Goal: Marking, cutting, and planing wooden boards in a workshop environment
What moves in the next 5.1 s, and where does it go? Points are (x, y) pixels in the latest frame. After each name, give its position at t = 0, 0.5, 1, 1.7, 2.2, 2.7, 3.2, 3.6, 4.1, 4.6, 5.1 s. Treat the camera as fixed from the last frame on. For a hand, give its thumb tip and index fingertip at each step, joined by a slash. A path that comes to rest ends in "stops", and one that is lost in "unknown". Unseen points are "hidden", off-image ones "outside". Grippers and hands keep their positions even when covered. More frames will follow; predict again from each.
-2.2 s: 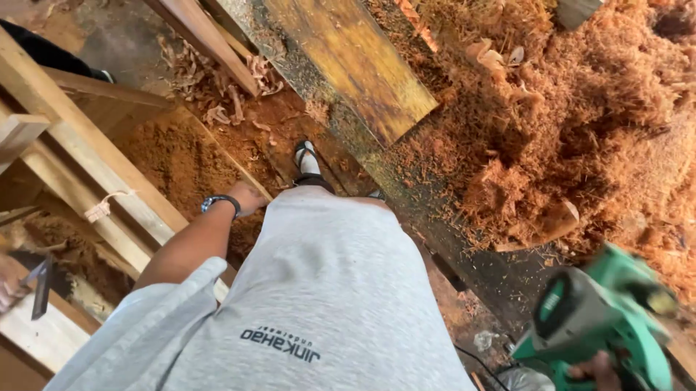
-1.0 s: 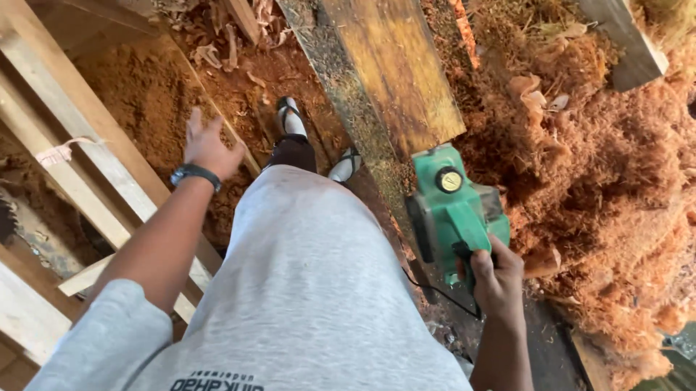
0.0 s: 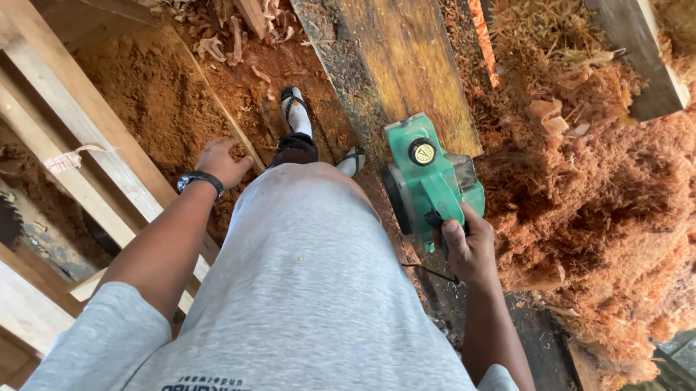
green electric hand planer: (432, 185) (405, 133) (349, 18) outside (444, 216) (428, 183) (408, 137) (382, 81) outside outside (446, 222)
left hand: (252, 159)/(238, 142) (242, 154)/(229, 139) (232, 154)/(219, 142) (223, 157)/(211, 148) (266, 144)/(256, 129) (247, 153)/(236, 142) (247, 147)/(238, 137) (240, 152)/(230, 143) (227, 145)/(219, 139) (223, 158)/(214, 152) (270, 148)/(261, 134)
right hand: (447, 218)/(435, 229) (423, 160)/(413, 185) (366, 12)/(363, 75) outside/(362, 20) (461, 252)/(450, 258) (444, 214)/(436, 229) (421, 161)/(413, 189) (393, 92)/(390, 137) outside outside/(351, 6) (465, 252)/(456, 266)

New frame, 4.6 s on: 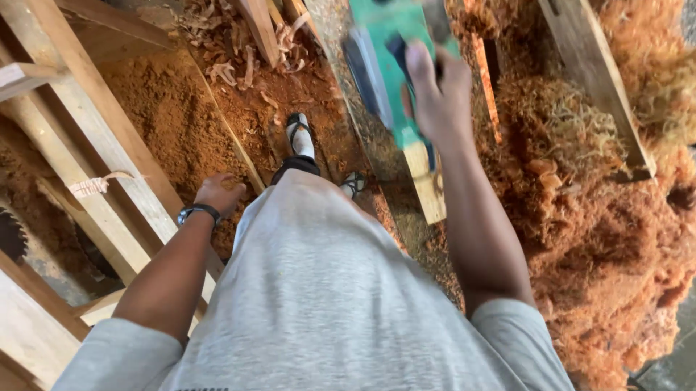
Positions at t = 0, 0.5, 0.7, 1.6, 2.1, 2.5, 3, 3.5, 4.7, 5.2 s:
green electric hand planer: (398, 60) (459, 261) (455, 247) (432, 176) (403, 91) (375, 16) (486, 150) (543, 357) (527, 313) (521, 336)
thick yellow-brown wooden board: (419, 114) (419, 114) (419, 114) (419, 114) (419, 114) (419, 114) (419, 114) (419, 114) (452, 50) (425, 94)
left hand: (246, 187)/(235, 179) (290, 179)/(280, 164) (292, 173)/(282, 159) (272, 177)/(261, 166) (263, 177)/(251, 168) (250, 174)/(242, 169) (357, 195)/(339, 142) (418, 227)/(444, 180) (458, 192)/(389, 101) (436, 222)/(399, 163)
right hand: (416, 57)/(407, 87) (478, 291)/(467, 301) (473, 281)/(462, 288) (447, 192)/(434, 220) (415, 86)/(409, 132) outside/(377, 31) (533, 185)/(501, 188) outside/(549, 377) (572, 352)/(535, 325) (560, 369)/(523, 354)

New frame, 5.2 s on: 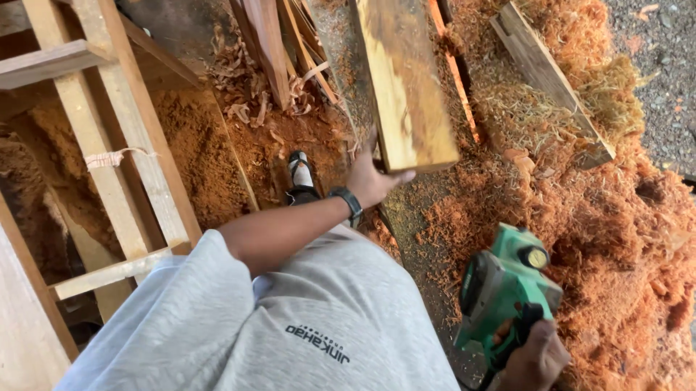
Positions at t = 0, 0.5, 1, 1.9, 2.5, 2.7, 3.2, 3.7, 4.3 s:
green electric hand planer: (509, 295) (427, 212) (398, 154) outside (360, 13) (365, 44) (386, 141) (392, 167) (374, 85)
thick yellow-brown wooden board: (405, 78) (398, 95) stops
left hand: (416, 172)/(382, 125) (364, 195)/(351, 147) (267, 200)/(261, 187) (249, 175)/(239, 165) (257, 181)/(246, 171) (268, 186)/(259, 175) (275, 197)/(270, 184) (275, 191)/(270, 179) (258, 181)/(251, 168)
right hand: (551, 318)/(515, 320) (449, 229)/(430, 250) (414, 163)/(398, 193) outside outside/(366, 5) (376, 13)/(369, 53) (406, 139)/(390, 177) (410, 176)/(395, 204) (393, 74)/(377, 117)

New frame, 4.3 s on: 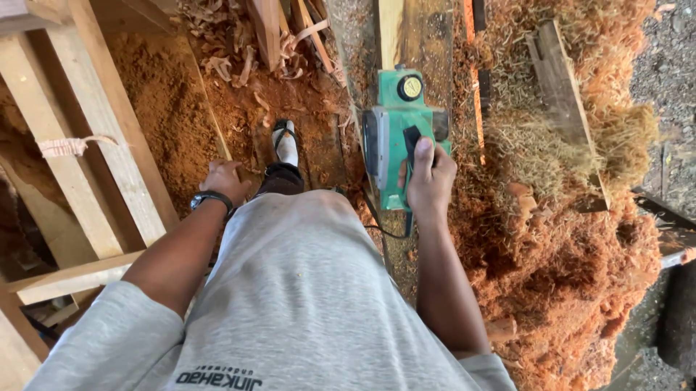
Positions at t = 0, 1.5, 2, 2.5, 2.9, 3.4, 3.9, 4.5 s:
green electric hand planer: (403, 139) (496, 305) (499, 313) (501, 319) (496, 329) (450, 264) (424, 212) (434, 129)
thick yellow-brown wooden board: (415, 76) (415, 76) (435, 64) (465, 36) (442, 72) (392, 89) (393, 92) (398, 77)
left hand: (250, 183)/(242, 166) (403, 215)/(380, 149) (424, 195)/(397, 128) (469, 137)/(412, 74) (433, 189)/(399, 118) (371, 195)/(353, 148) (360, 163)/(355, 146) (367, 166)/(362, 143)
right hand: (428, 137)/(400, 171) (533, 341)/(501, 327) unknown

